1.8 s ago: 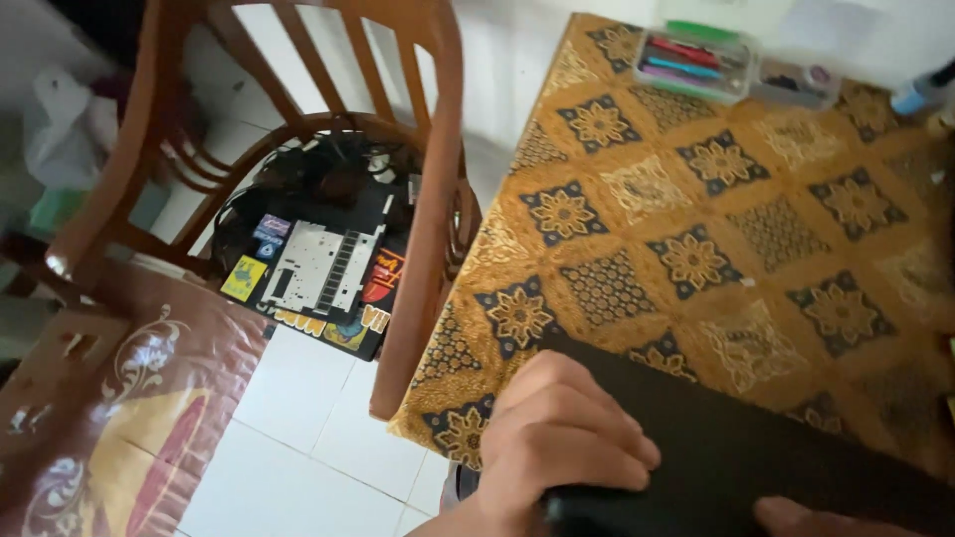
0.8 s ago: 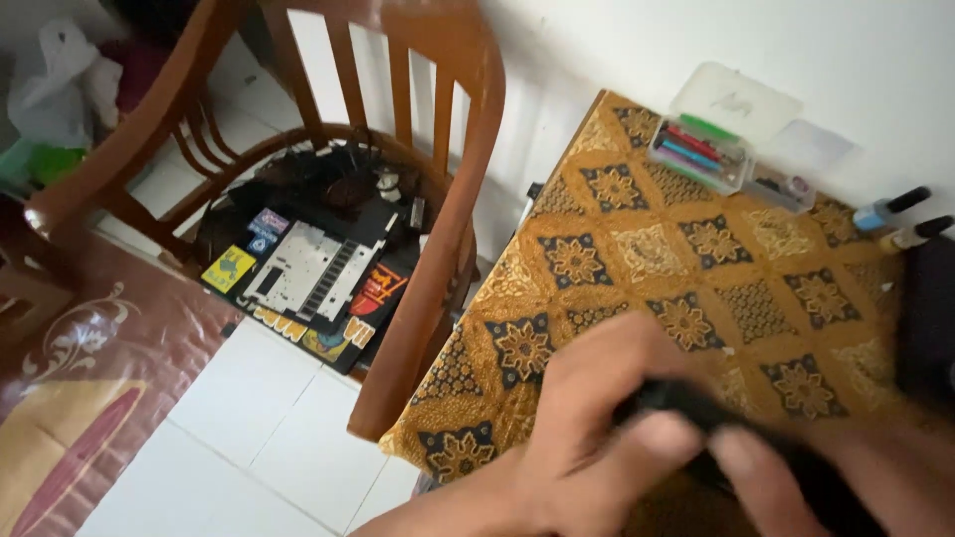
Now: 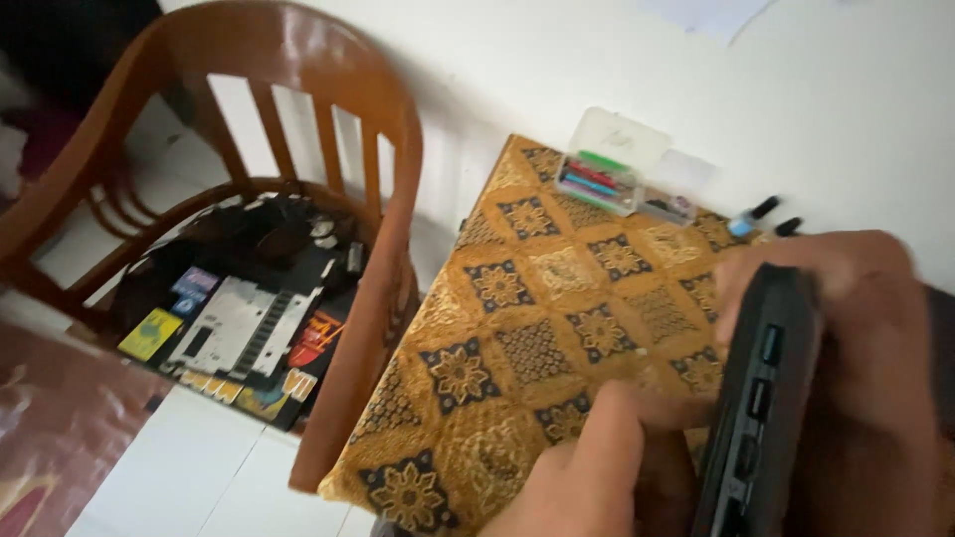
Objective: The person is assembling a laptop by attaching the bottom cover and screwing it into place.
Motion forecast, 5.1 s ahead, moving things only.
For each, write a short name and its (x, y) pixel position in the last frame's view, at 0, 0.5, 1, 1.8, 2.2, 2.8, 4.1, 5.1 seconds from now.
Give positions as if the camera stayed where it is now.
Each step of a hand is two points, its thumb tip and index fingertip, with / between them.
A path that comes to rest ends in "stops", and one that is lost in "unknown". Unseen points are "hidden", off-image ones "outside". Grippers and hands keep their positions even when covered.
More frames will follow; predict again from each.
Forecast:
black laptop body: (761, 406) (814, 418) (881, 428) (907, 445) outside (954, 414) (715, 403) (598, 391)
left hand: (722, 526)/(706, 403) (882, 504)/(810, 405) unknown
right hand: (816, 257)/(744, 277) (841, 313)/(719, 367) (879, 301)/(742, 347) (954, 294)/(786, 319) (916, 233)/(791, 266) (899, 204)/(796, 254) (701, 161)/(745, 219) (495, 240)/(556, 267)

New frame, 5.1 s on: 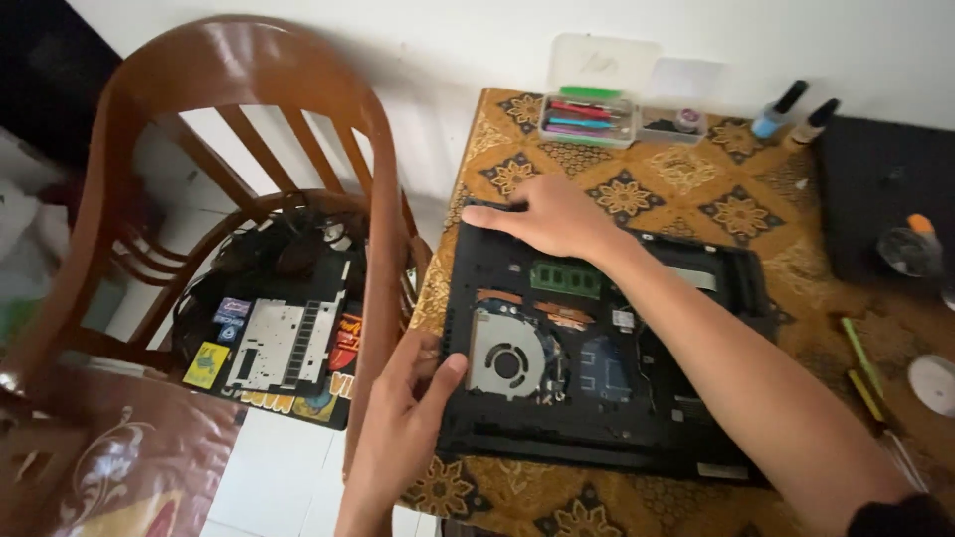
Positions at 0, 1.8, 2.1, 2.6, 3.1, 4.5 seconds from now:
black laptop body: (604, 351) (626, 350) (653, 351) (633, 354) (640, 354) (627, 353)
left hand: (460, 356)/(450, 346) (476, 392)/(437, 376) (548, 257)/(523, 217) (557, 251)/(520, 218) (558, 247)/(523, 219) (486, 379)/(463, 318)
right hand: (465, 212)/(537, 226) (820, 440)/(809, 396) (851, 438)/(837, 422) outside outside (906, 465)/(892, 457)

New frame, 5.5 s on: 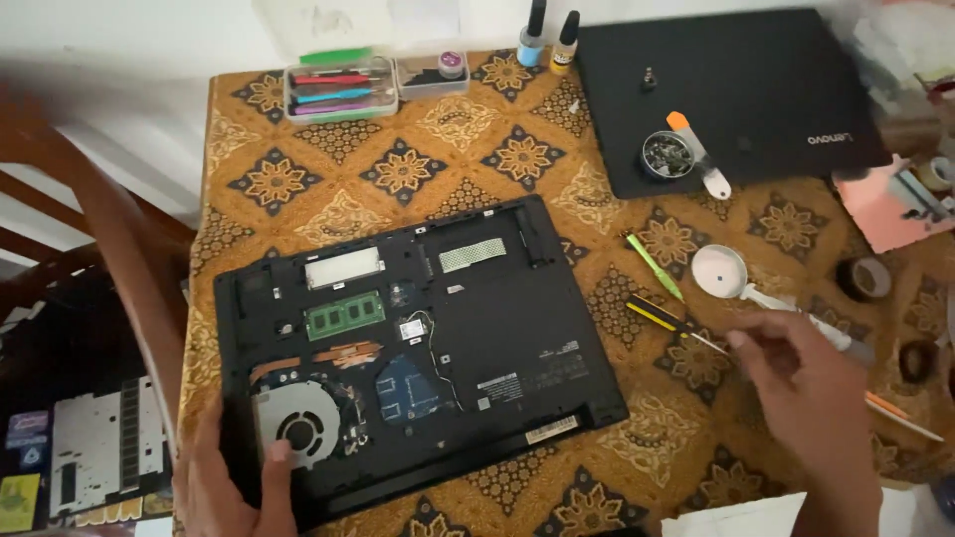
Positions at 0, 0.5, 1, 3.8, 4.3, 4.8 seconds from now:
black laptop body: (418, 358) (434, 347) (431, 344) (460, 355) stops
laptop bottom cover: (107, 440) (107, 440) (107, 440) (41, 454) (48, 444) (46, 453)
yellow and black screwdriver: (661, 316) (723, 280) (712, 277) stops
left hand: (279, 434)/(218, 398) (292, 456)/(220, 408) (304, 483)/(228, 416) (147, 437)/(36, 522) (99, 462)/outside (3, 504)/outside
right hand: (737, 340)/(735, 329) (807, 317)/(803, 320) (651, 366)/(666, 353) unknown

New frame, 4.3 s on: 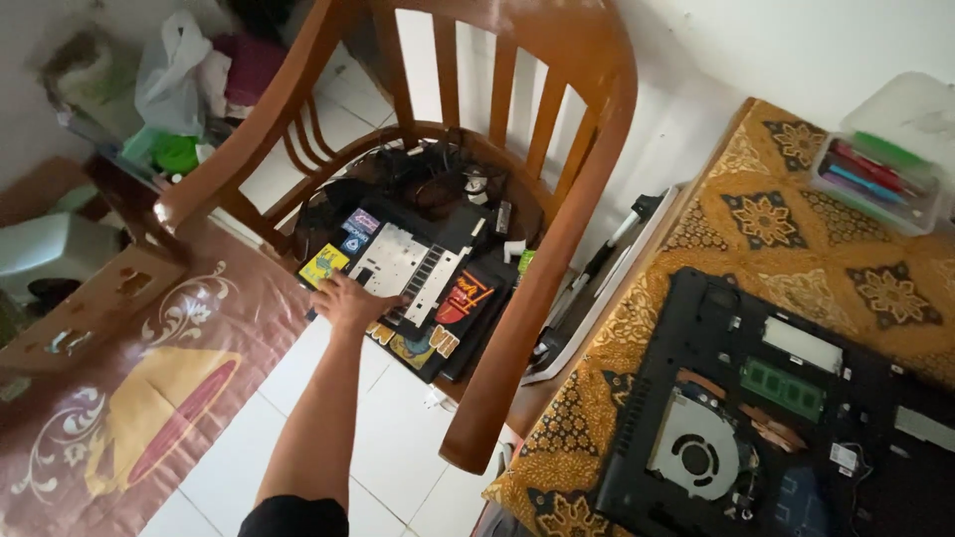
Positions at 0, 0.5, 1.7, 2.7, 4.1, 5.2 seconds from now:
laptop bottom cover: (410, 268) (397, 271) outside (952, 490) (909, 477) (929, 510)
left hand: (409, 300)/(332, 271) (356, 281)/(337, 270) (821, 521)/(836, 530) (812, 414)/(777, 343) (763, 308)/(747, 273) (832, 408)/(810, 322)

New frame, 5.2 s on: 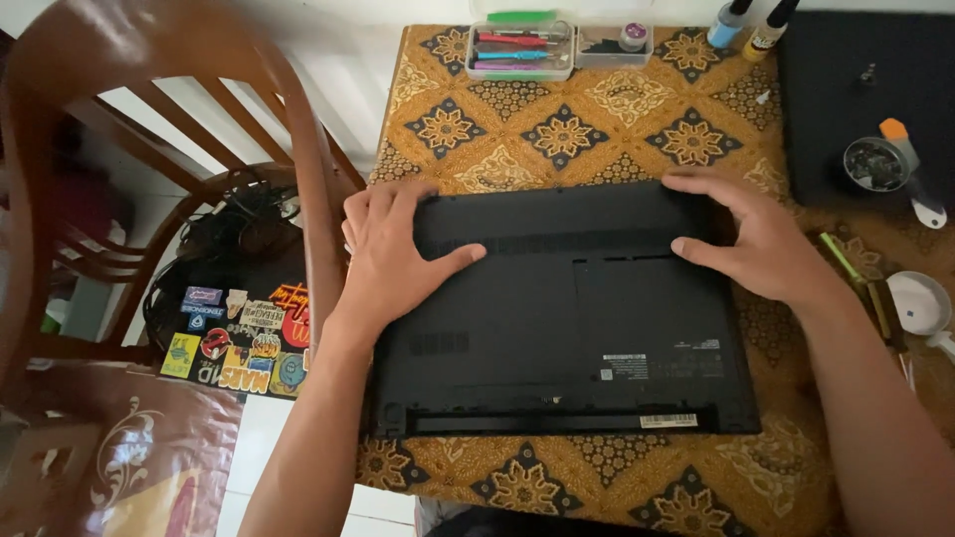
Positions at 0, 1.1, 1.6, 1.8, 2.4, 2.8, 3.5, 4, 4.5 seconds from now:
black laptop body: (564, 316) (564, 316) (564, 316) (564, 316) (564, 316) (558, 311) (553, 305) (556, 334) (584, 217)
laptop bottom cover: (555, 286) (555, 292) (557, 292) (558, 292) (558, 295) (555, 296) (553, 295) (559, 321) (586, 209)
left hand: (478, 249)/(440, 191) (496, 248)/(460, 193) (503, 239)/(459, 200) (499, 233)/(461, 201) (459, 244)/(442, 205) (422, 320)/(369, 288) (443, 321)/(377, 327) (399, 309)/(396, 331) (379, 282)/(358, 229)
right hand: (675, 241)/(661, 178) (649, 234)/(647, 181) (623, 247)/(645, 184) (626, 245)/(646, 186) (640, 240)/(660, 178) (672, 364)/(738, 307) (683, 337)/(721, 383) (720, 333)/(735, 393) (783, 328)/(790, 285)

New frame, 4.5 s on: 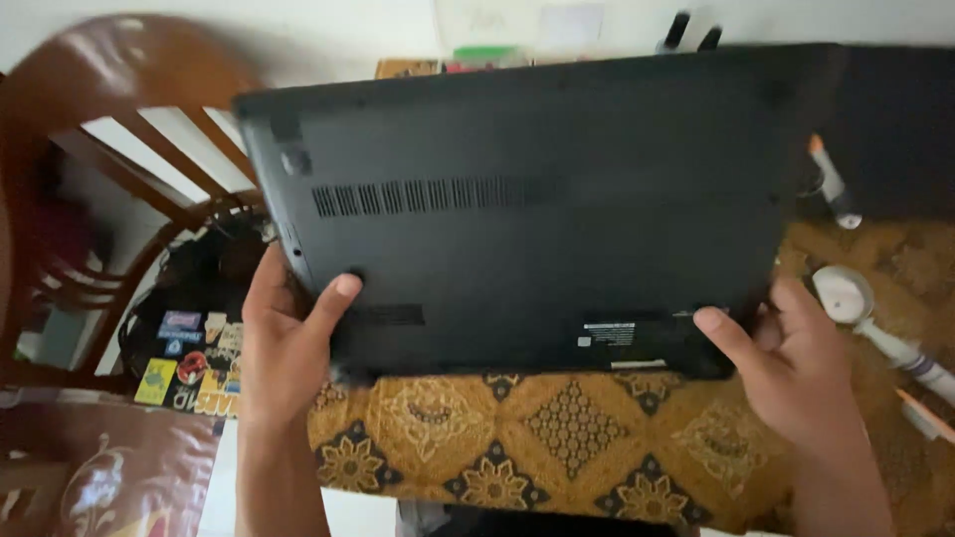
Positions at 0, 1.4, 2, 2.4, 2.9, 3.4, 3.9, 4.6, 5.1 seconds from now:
black laptop body: (537, 221) (541, 343) (548, 345) (549, 334) stops
laptop bottom cover: (537, 212) (544, 333) (551, 335) stops
yellow and black screwdriver: (811, 306) (811, 306) (811, 306) (827, 317) (925, 282) (911, 274) stops
metal tweezers: (845, 399) (845, 399) (848, 387) (885, 379) (929, 368) outside stops
green screwdriver: (773, 260) (773, 260) (773, 260) (773, 260) (773, 260) (748, 249) (824, 164) (791, 212) (672, 350)
round tin of screws: (788, 176) (788, 176) (788, 176) (788, 176) (788, 176) (788, 176) (799, 177) (749, 217) (643, 322)
left hand: (346, 274)/(329, 230) (436, 337)/(379, 350) (446, 344)/(374, 335) (436, 332)/(374, 313) (406, 322)/(376, 301) unknown
right hand: (708, 308)/(716, 273) (683, 368)/(748, 397) (807, 347)/(834, 332) (851, 367)/(851, 364) outside (774, 261)/(777, 262) (762, 200)/(820, 146) (732, 253)/(764, 198) (641, 361)/(636, 312)

